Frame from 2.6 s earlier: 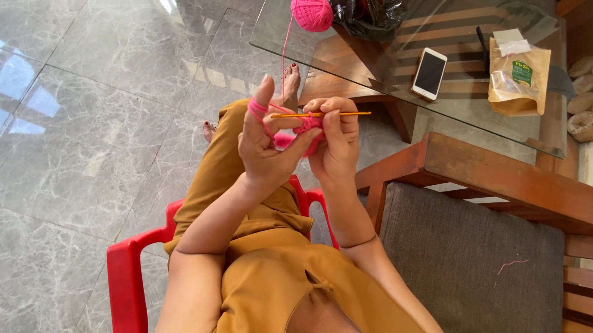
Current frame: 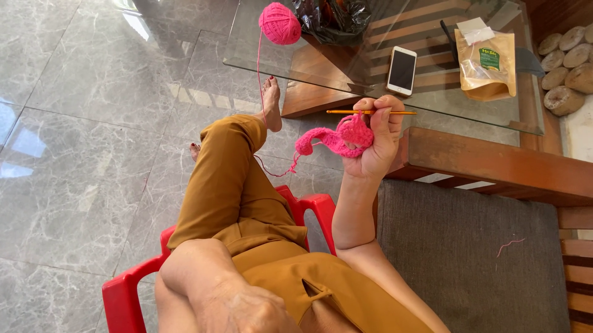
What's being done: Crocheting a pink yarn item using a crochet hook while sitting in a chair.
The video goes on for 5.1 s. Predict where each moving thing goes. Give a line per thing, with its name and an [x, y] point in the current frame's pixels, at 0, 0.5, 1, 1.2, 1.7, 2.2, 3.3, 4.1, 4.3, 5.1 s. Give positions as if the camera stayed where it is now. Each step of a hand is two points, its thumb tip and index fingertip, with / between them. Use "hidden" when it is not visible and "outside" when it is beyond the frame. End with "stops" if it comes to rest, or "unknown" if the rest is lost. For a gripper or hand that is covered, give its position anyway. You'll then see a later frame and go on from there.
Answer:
orange crochet hook: [371, 112] [373, 115] [380, 116] [371, 114] [341, 119] [333, 108] [321, 126] [308, 132] [306, 142] [319, 124]
pink crocheted piece: [341, 137] [342, 140] [347, 143] [341, 143] [328, 144] [320, 142] [308, 154] [295, 156] [289, 150] [288, 160]
right hand: [386, 109]/[384, 104] [390, 112]/[387, 107] [399, 116]/[394, 110] [384, 113]/[383, 107] [350, 115]/[343, 113] [342, 102]/[338, 101] [330, 118]/[325, 117] [319, 127]/[314, 124] [307, 140]/[305, 137] [332, 117]/[324, 115]

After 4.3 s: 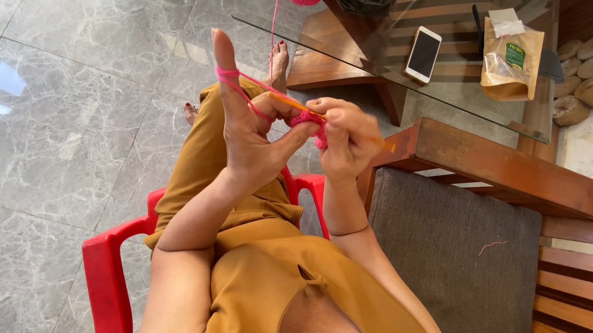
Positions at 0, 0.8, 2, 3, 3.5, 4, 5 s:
orange crochet hook: [332, 120] [348, 101] [369, 135] [306, 116] [321, 128] [320, 137] [336, 93]
pink crocheted piece: [313, 127] [309, 138] [301, 144] [297, 104] [283, 134] [269, 125] [329, 126]
left hand: [326, 132]/[258, 51] [308, 127]/[270, 52] [301, 121]/[277, 87] [292, 79]/[242, 37] [284, 111]/[262, 37] [273, 100]/[261, 47] [230, 102]/[235, 81]
right hand: [334, 118]/[331, 114] [363, 96]/[355, 93] [376, 137]/[374, 133] [306, 130]/[302, 120] [323, 125]/[319, 132] [319, 143]/[318, 138] [352, 82]/[338, 86]

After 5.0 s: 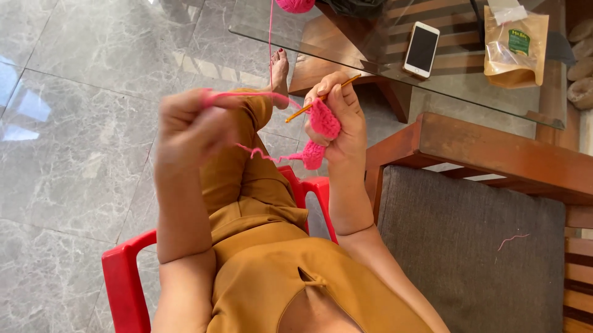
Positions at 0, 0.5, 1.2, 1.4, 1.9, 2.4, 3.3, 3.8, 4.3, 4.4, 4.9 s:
orange crochet hook: [323, 98] [340, 119] [313, 127] [309, 127] [306, 127] [324, 134] [349, 160] [318, 125] [314, 138] [311, 138] [333, 138]
pink crocheted piece: [320, 131] [329, 148] [303, 142] [300, 139] [296, 138] [292, 148] [280, 161] [303, 143] [301, 153] [299, 148] [294, 152]
left hand: [219, 116]/[222, 96] [223, 137]/[208, 153] [296, 136]/[209, 50] [293, 133]/[237, 51] [296, 120]/[213, 60] [283, 134]/[236, 47] [273, 144]/[240, 48] [300, 135]/[290, 122] [299, 138]/[280, 104] [299, 133]/[285, 117] [287, 135]/[232, 49]
right hand: [338, 87]/[326, 91] [351, 102]/[340, 109] [324, 131]/[315, 123] [318, 130]/[310, 122] [311, 135]/[306, 125] [334, 139]/[329, 134] [351, 165]/[352, 158] [333, 132]/[328, 127] [321, 143]/[318, 140] [314, 142]/[309, 140] [341, 147]/[341, 139]

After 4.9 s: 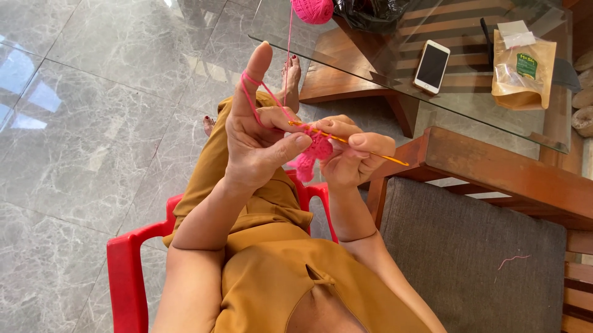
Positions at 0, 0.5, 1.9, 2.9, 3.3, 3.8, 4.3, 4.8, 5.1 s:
orange crochet hook: [348, 142] [357, 163] [351, 181] [359, 122] [368, 138] [324, 113] [351, 112] [339, 119] [346, 133]
pink crocheted piece: [311, 153] [310, 152] [302, 157] [307, 163] [308, 156] [311, 140] [337, 140] [329, 143] [330, 155]
left hand: [307, 135]/[261, 52] [299, 135]/[275, 61] [295, 142]/[289, 92] [301, 146]/[299, 79] [300, 141]/[294, 90] [317, 129]/[290, 74] [214, 143]/[202, 68] [296, 146]/[252, 38] [298, 119]/[275, 74]
right hand: [356, 152]/[356, 144] [350, 167]/[356, 154] [357, 188]/[331, 159] [377, 121]/[364, 116] [384, 139]/[375, 131] [345, 110]/[334, 109] [370, 102]/[357, 105] [356, 108]/[344, 112] [360, 123]/[349, 124]

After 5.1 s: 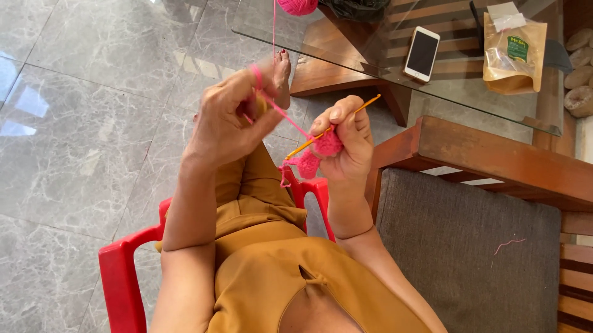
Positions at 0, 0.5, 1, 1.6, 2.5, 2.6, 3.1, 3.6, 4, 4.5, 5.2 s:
orange crochet hook: [333, 127] [321, 117] [329, 124] [325, 132] [319, 131] [320, 133] [337, 134] [337, 153] [344, 160] [340, 170] [349, 170]
pink crocheted piece: [318, 151] [305, 138] [308, 145] [305, 143] [302, 143] [302, 147] [295, 143] [288, 149] [282, 152] [283, 155] [285, 158]
left hand: [282, 115]/[254, 69] [301, 128]/[287, 82] [309, 127]/[278, 77] [303, 129]/[247, 49] [290, 125]/[234, 46] [291, 127]/[237, 53] [279, 123]/[228, 50] [273, 122]/[237, 48] [274, 129]/[259, 65] [273, 130]/[262, 76] [288, 154]/[285, 92]
right hand: [347, 116]/[335, 117] [335, 115]/[323, 113] [338, 131]/[332, 124] [333, 145]/[332, 142] [328, 141]/[326, 134] [329, 143]/[329, 137] [347, 139]/[347, 133] [335, 163]/[337, 154] [339, 166]/[346, 161] [335, 171]/[341, 170] [352, 183]/[343, 174]

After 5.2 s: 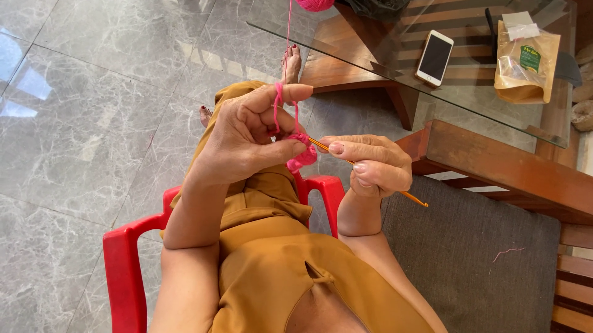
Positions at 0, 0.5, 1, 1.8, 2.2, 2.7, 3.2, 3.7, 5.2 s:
orange crochet hook: [364, 170] [367, 169] [367, 163] [371, 117] [350, 123] [353, 125] [353, 148] [353, 154] [353, 141]
pink crocheted piece: [301, 154] [286, 169] [286, 153] [320, 151] [310, 133] [307, 141] [289, 157] [282, 159] [277, 150]
left hand: [304, 151]/[306, 89] [294, 151]/[306, 107] [294, 144]/[295, 110] [316, 128]/[299, 109] [306, 130]/[277, 63] [303, 134]/[286, 81] [292, 135]/[288, 82] [291, 142]/[287, 88] [286, 135]/[282, 97]
right hand: [366, 184]/[357, 174] [370, 178]/[358, 170] [368, 168]/[358, 161] [388, 121]/[383, 115] [362, 127]/[360, 122] [367, 129]/[364, 124] [353, 156]/[350, 153] [353, 160]/[351, 159] [360, 140]/[357, 138]

